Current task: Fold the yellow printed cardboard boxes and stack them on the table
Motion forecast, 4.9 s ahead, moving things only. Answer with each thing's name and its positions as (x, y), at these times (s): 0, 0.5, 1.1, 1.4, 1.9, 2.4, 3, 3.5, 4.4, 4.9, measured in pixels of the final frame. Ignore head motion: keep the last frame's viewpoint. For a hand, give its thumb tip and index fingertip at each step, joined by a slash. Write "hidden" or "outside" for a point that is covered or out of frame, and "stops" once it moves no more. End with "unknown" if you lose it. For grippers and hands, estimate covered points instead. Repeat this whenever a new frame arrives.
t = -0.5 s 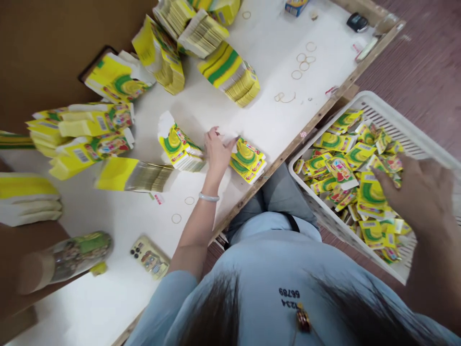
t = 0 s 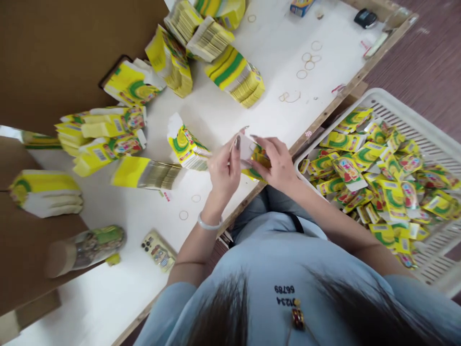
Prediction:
yellow printed cardboard box: (254, 156) (284, 162) (275, 211) (274, 215) (273, 215) (273, 215) hidden hidden hidden hidden
yellow printed cardboard box: hidden (247, 157) (247, 157) (247, 157) (247, 157) (247, 157) (246, 149) (268, 171) (277, 209) (280, 214)
left hand: (233, 145)/(241, 132) (276, 194)/(276, 163) (265, 201)/(271, 195) (261, 201)/(268, 179) (265, 202)/(273, 197) (261, 202)/(264, 184) (230, 128)/(229, 134) (243, 181)/(241, 143) (268, 207)/(271, 191) (272, 202)/(280, 192)
right hand: (249, 162)/(251, 139) (277, 171)/(266, 156) (281, 195)/(274, 202) (279, 219)/(279, 196) (273, 214)/(274, 193) (276, 211)/(263, 192) (341, 163)/(355, 138) (264, 169)/(256, 152) (283, 193)/(275, 201) (283, 215)/(278, 197)

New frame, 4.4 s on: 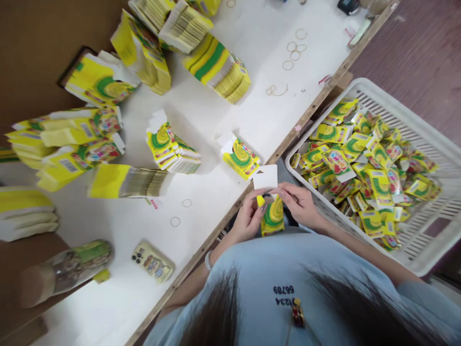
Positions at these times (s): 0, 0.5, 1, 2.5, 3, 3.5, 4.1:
yellow printed cardboard box: (272, 210) (275, 215) (275, 216) (377, 189) stops
yellow printed cardboard box: (241, 157) (241, 157) (241, 157) (267, 178) (271, 209) (272, 216) (270, 216)
left hand: (263, 208)/(264, 190) (267, 203)/(274, 191) (267, 205)/(269, 186) (265, 196)/(269, 173) (261, 209)/(256, 183) (257, 205)/(263, 187) (260, 203)/(262, 192)
right hand: (277, 193)/(270, 201) (278, 215)/(272, 197) (277, 213)/(263, 194) (274, 171)/(263, 169) (277, 198)/(275, 193) (277, 212)/(268, 196) (274, 215)/(261, 194)

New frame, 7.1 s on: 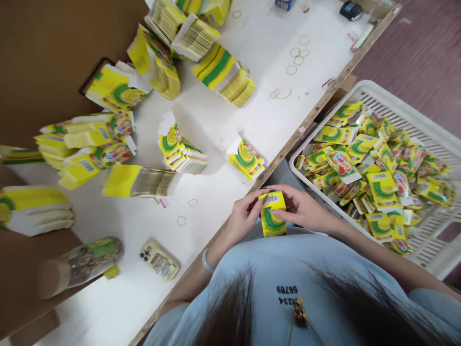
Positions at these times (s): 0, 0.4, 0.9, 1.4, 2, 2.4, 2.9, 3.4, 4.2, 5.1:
yellow printed cardboard box: (273, 214) (274, 213) (315, 197) (374, 174) stops
yellow printed cardboard box: (246, 157) (246, 157) (242, 149) (251, 164) (269, 177) (276, 207) (275, 216) (276, 212) (280, 214) hidden
left hand: (265, 200)/(271, 193) (258, 195)/(262, 179) (225, 129)/(223, 135) (229, 163)/(240, 154) (266, 189)/(272, 175) (268, 206)/(266, 185) (263, 205)/(273, 188) (266, 203)/(268, 181) (261, 190)/(265, 166) (218, 147)/(231, 134)
right hand: (272, 213)/(265, 189) (280, 205)/(267, 191) (351, 160)/(376, 131) (250, 171)/(247, 149) (278, 168)/(272, 164) (282, 191)/(277, 192) (281, 221)/(271, 202) (276, 213)/(268, 195) (286, 201)/(274, 193) (243, 158)/(237, 137)

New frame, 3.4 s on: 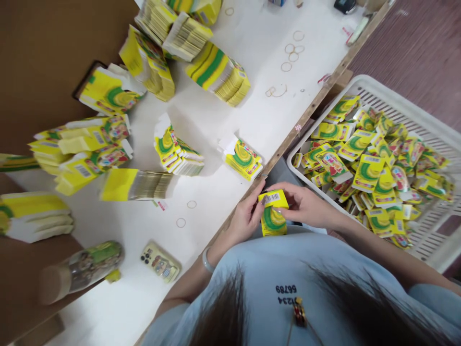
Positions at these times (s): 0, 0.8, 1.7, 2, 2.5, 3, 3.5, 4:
yellow printed cardboard box: (243, 158) (243, 158) (241, 159) (279, 158) (268, 194) (271, 214) (270, 212) (326, 190)
left hand: (264, 203)/(265, 181) (257, 190)/(262, 166) (211, 149)/(225, 135) (272, 192)/(258, 150) (256, 191)/(246, 170) (254, 203)/(249, 181) (259, 201)/(265, 187) (236, 153)/(228, 136)
right hand: (274, 213)/(265, 195) (283, 201)/(271, 193) (238, 159)/(232, 137) (277, 164)/(259, 145) (273, 181)/(277, 168) (277, 197)/(270, 186) (270, 215)/(262, 196) (335, 178)/(323, 172)

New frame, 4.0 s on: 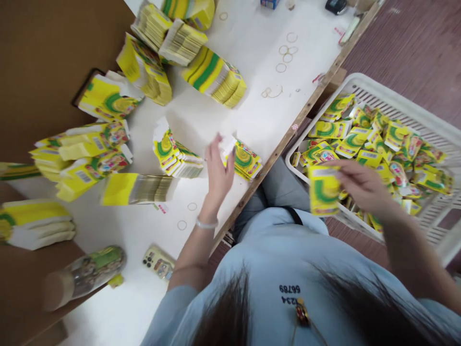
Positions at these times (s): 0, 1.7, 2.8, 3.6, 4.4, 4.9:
yellow printed cardboard box: (239, 156) (270, 201) (269, 212) hidden hidden hidden
yellow printed cardboard box: hidden (246, 153) (246, 153) (240, 146) (279, 175) (260, 179)
right hand: (332, 176)/(320, 171) (272, 196)/(268, 185) (273, 213)/(259, 198) (288, 154)/(301, 123) (254, 189)/(249, 174) (266, 167)/(265, 166)

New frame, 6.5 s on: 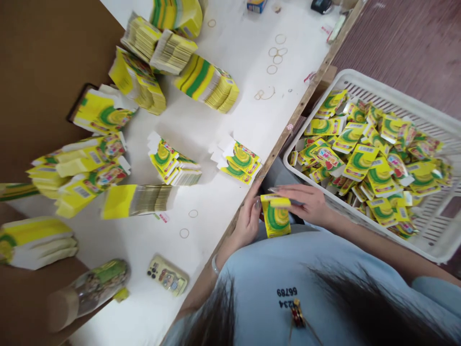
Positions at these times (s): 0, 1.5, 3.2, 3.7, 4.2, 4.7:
yellow printed cardboard box: (241, 160) (241, 160) (280, 167) (266, 186) (273, 210) (274, 214)
right hand: (281, 207)/(273, 195) (276, 215)/(269, 196) (270, 171)/(256, 148) (266, 177)/(267, 165) (277, 193)/(271, 187) (273, 215)/(264, 196)

